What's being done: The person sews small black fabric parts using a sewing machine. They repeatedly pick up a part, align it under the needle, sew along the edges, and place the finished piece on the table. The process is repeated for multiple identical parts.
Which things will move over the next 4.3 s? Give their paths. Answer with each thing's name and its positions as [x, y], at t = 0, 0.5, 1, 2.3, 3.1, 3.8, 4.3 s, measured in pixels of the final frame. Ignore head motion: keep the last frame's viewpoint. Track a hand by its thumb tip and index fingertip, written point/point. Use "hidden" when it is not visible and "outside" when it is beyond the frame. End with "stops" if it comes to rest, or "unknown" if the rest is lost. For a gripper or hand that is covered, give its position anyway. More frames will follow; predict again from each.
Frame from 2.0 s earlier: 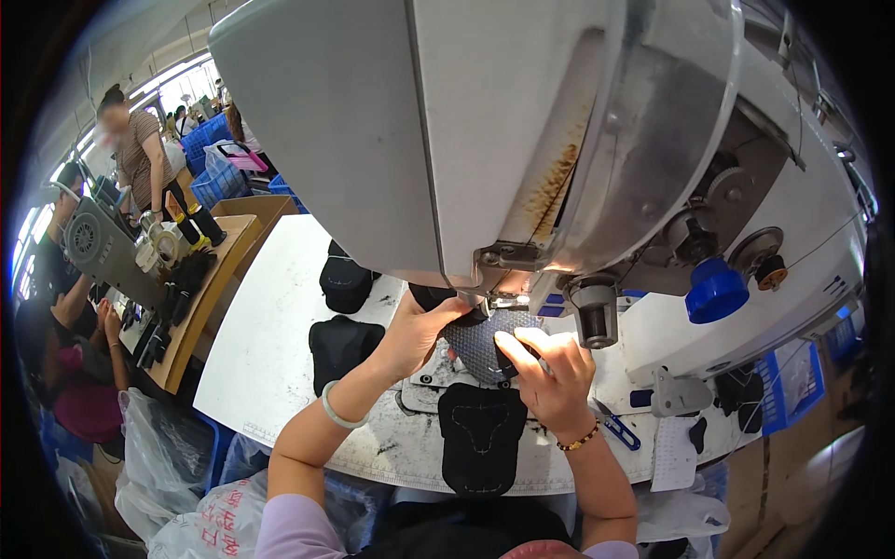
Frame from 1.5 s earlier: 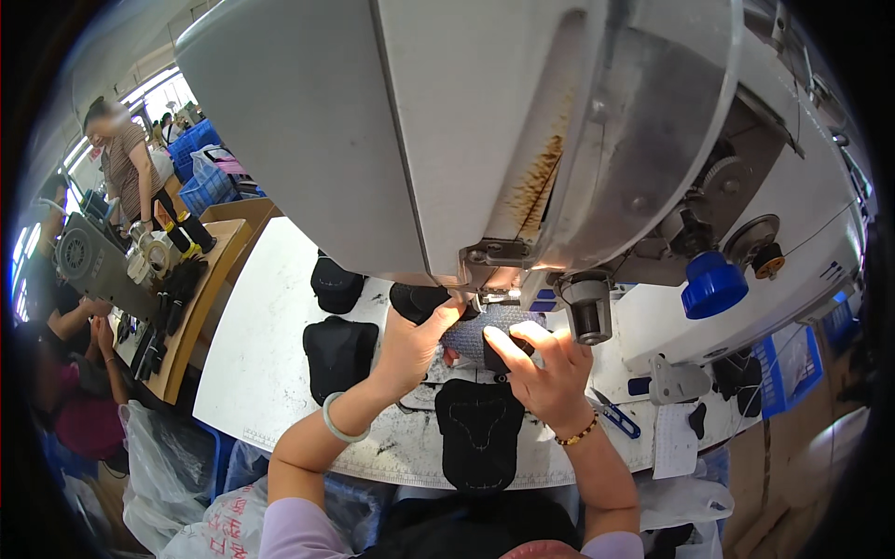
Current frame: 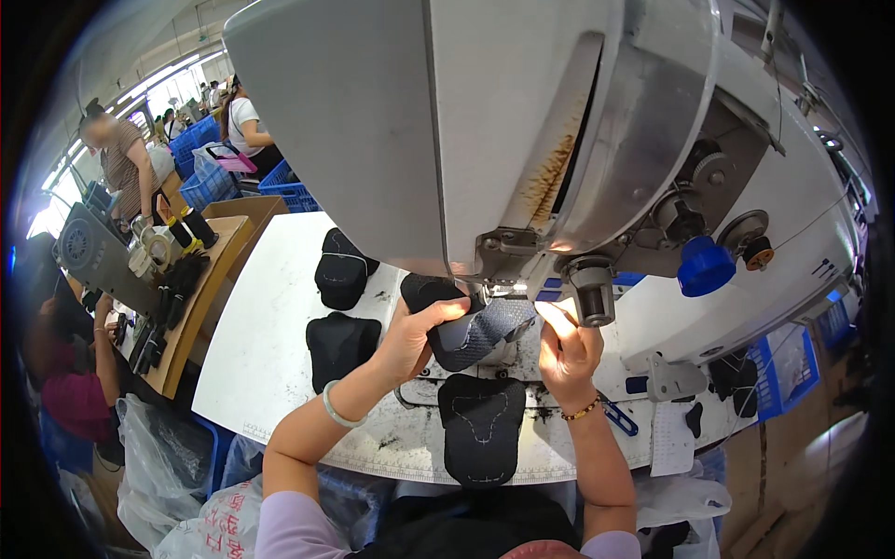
black mesh shoe tongue with patch: [470, 324] [471, 329] [461, 326] [488, 330] [476, 315] [492, 312] [492, 314]
left hand: [459, 306]/[466, 289] [470, 316]/[469, 307] [395, 347]/[394, 329] [455, 342]/[475, 323] [445, 316]/[459, 299] [444, 325]/[471, 309] [456, 337]/[476, 315]
right hand: [543, 324]/[544, 313] [521, 344]/[518, 333] [507, 353]/[496, 349] [524, 346]/[515, 337] [502, 337]/[500, 318] [498, 346]/[489, 332] [505, 331]/[507, 310]

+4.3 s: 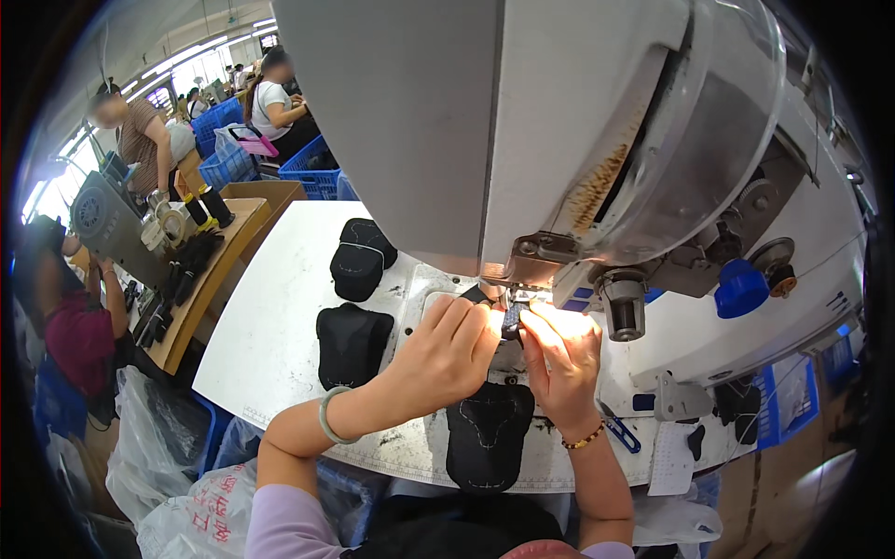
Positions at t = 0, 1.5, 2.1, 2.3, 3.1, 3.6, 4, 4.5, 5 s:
black mesh shoe tongue with patch: [509, 319] [499, 334] [489, 320] [490, 314] [503, 320] [471, 326] [476, 335] [478, 343] [512, 350]
left hand: [470, 339]/[493, 319] [458, 342]/[491, 303] [466, 326]/[480, 288] [468, 321]/[479, 287] [464, 337]/[486, 296] [467, 291]/[479, 288] [472, 304]/[484, 290] [477, 317]/[489, 299] [508, 345]/[499, 321]
right hand: [520, 338]/[524, 317] [520, 360]/[519, 350] [521, 348]/[512, 328] [515, 345]/[512, 325] [518, 341]/[519, 328] [512, 341]/[516, 327] [513, 353]/[511, 338] [512, 369]/[497, 348] [537, 362]/[541, 341]

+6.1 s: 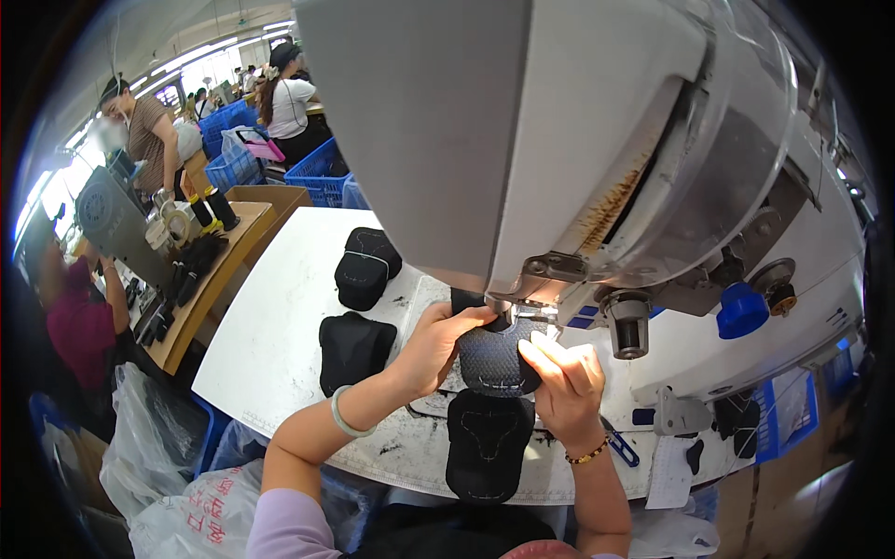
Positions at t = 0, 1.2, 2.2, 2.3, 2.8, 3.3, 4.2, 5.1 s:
black mesh shoe tongue with patch: [495, 347] [357, 356] stops
black mesh shoe tongue: [488, 444] [488, 444] [485, 416] [496, 405] [498, 401] [494, 396] [485, 384] [495, 355]
small black fabric patch: hidden [575, 373] [544, 446] [515, 413] [501, 382] [498, 378] [467, 351] [485, 317]
left hand: [482, 309]/[496, 312] [334, 341]/[310, 340] [486, 387]/[488, 373] [482, 382]/[490, 367] [502, 385]/[512, 377] [498, 381]/[507, 373] [470, 354]/[478, 352] [485, 307]/[493, 294]
right hand: [542, 375]/[523, 348] [615, 328]/[616, 311] [558, 436]/[556, 419] [521, 426]/[523, 405] [518, 379]/[546, 379] [514, 375]/[545, 374] [512, 402]/[491, 394] [509, 372]/[512, 337]

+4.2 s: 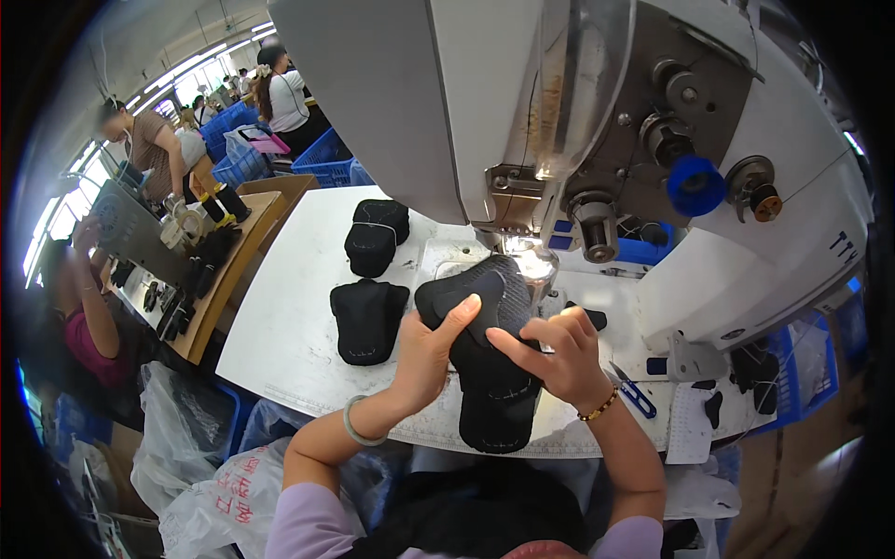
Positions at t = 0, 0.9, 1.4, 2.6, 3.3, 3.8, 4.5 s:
black mesh shoe tongue: [482, 321] [495, 301] stops
small black fabric patch: [467, 296] [484, 265] [492, 276] [483, 259] [488, 267] stops
left hand: [471, 299]/[480, 298] [485, 256]/[491, 243] [484, 262]/[491, 256] [471, 233]/[477, 224] [489, 249]/[492, 238] [481, 251]/[484, 233] [487, 258]/[493, 250]
right hand: [518, 347]/[494, 337] [514, 319]/[512, 282] [527, 327]/[516, 300] [532, 321]/[508, 289] [533, 327]/[515, 285] [528, 327]/[510, 289] [520, 328]/[514, 289]

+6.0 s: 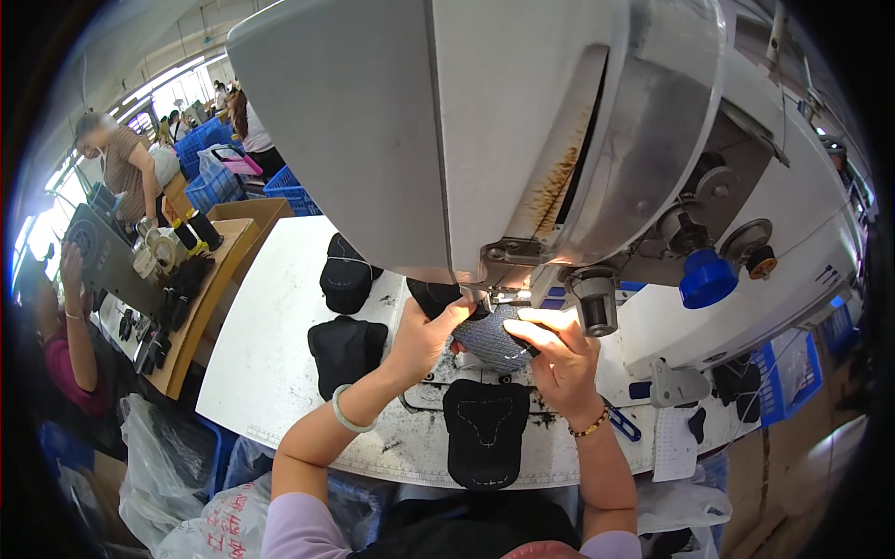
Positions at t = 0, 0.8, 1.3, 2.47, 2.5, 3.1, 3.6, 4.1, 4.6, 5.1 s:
black mesh shoe tongue: [478, 328] [475, 323] [472, 330] [467, 329] [466, 328] [481, 332] [496, 338] [496, 335] [481, 329] [479, 322]
small black fabric patch: [450, 298] [452, 322] [453, 328] [469, 329] [468, 328] [481, 332] [498, 335] [498, 330] [485, 321] [476, 315]
left hand: [462, 299]/[473, 296] [474, 314]/[476, 313] [449, 302]/[460, 294] [405, 329]/[410, 315] [401, 329]/[401, 314] [457, 347]/[471, 327] [472, 352]/[489, 338] [472, 345]/[489, 330] [453, 323]/[476, 310] [459, 316]/[471, 306]
right hand: [546, 349]/[516, 328] [545, 340]/[528, 325] [542, 326]/[541, 312] [514, 353]/[506, 346] [514, 353]/[506, 345] [519, 354]/[504, 348] [529, 354]/[525, 350] [529, 351]/[521, 346] [506, 351]/[497, 336] [506, 339]/[503, 318]

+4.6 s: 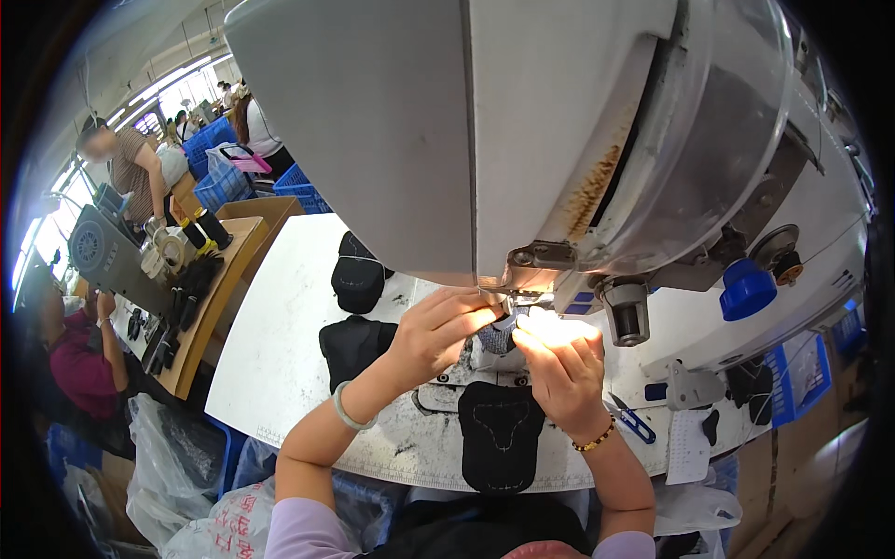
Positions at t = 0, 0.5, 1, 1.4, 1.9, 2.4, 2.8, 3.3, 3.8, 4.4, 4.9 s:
black mesh shoe tongue: [496, 331] [495, 324] [496, 323] [506, 325] [503, 325] [487, 347] [508, 346] [508, 344] [500, 332] [500, 320] [500, 324]
small black fabric patch: [501, 323] [492, 317] hidden hidden hidden [479, 341] [506, 349] [507, 338] [500, 324] [498, 315] hidden
left hand: [467, 324]/[492, 312] [474, 317]/[486, 307] [474, 322]/[490, 310] [476, 334]/[492, 318] [481, 344]/[494, 317] [455, 347]/[492, 319] [472, 369]/[501, 333] [471, 347]/[496, 319] [474, 330]/[496, 309] [463, 317]/[481, 305] [450, 331]/[492, 308]
right hand: [522, 353]/[513, 338] [522, 342]/[520, 321] [511, 350]/[510, 331] [525, 344]/[522, 332] [532, 334]/[533, 317] [523, 348]/[533, 334] [520, 375]/[518, 365] [529, 370]/[524, 353] [525, 349]/[515, 333] [518, 347]/[515, 330] [522, 343]/[524, 328]

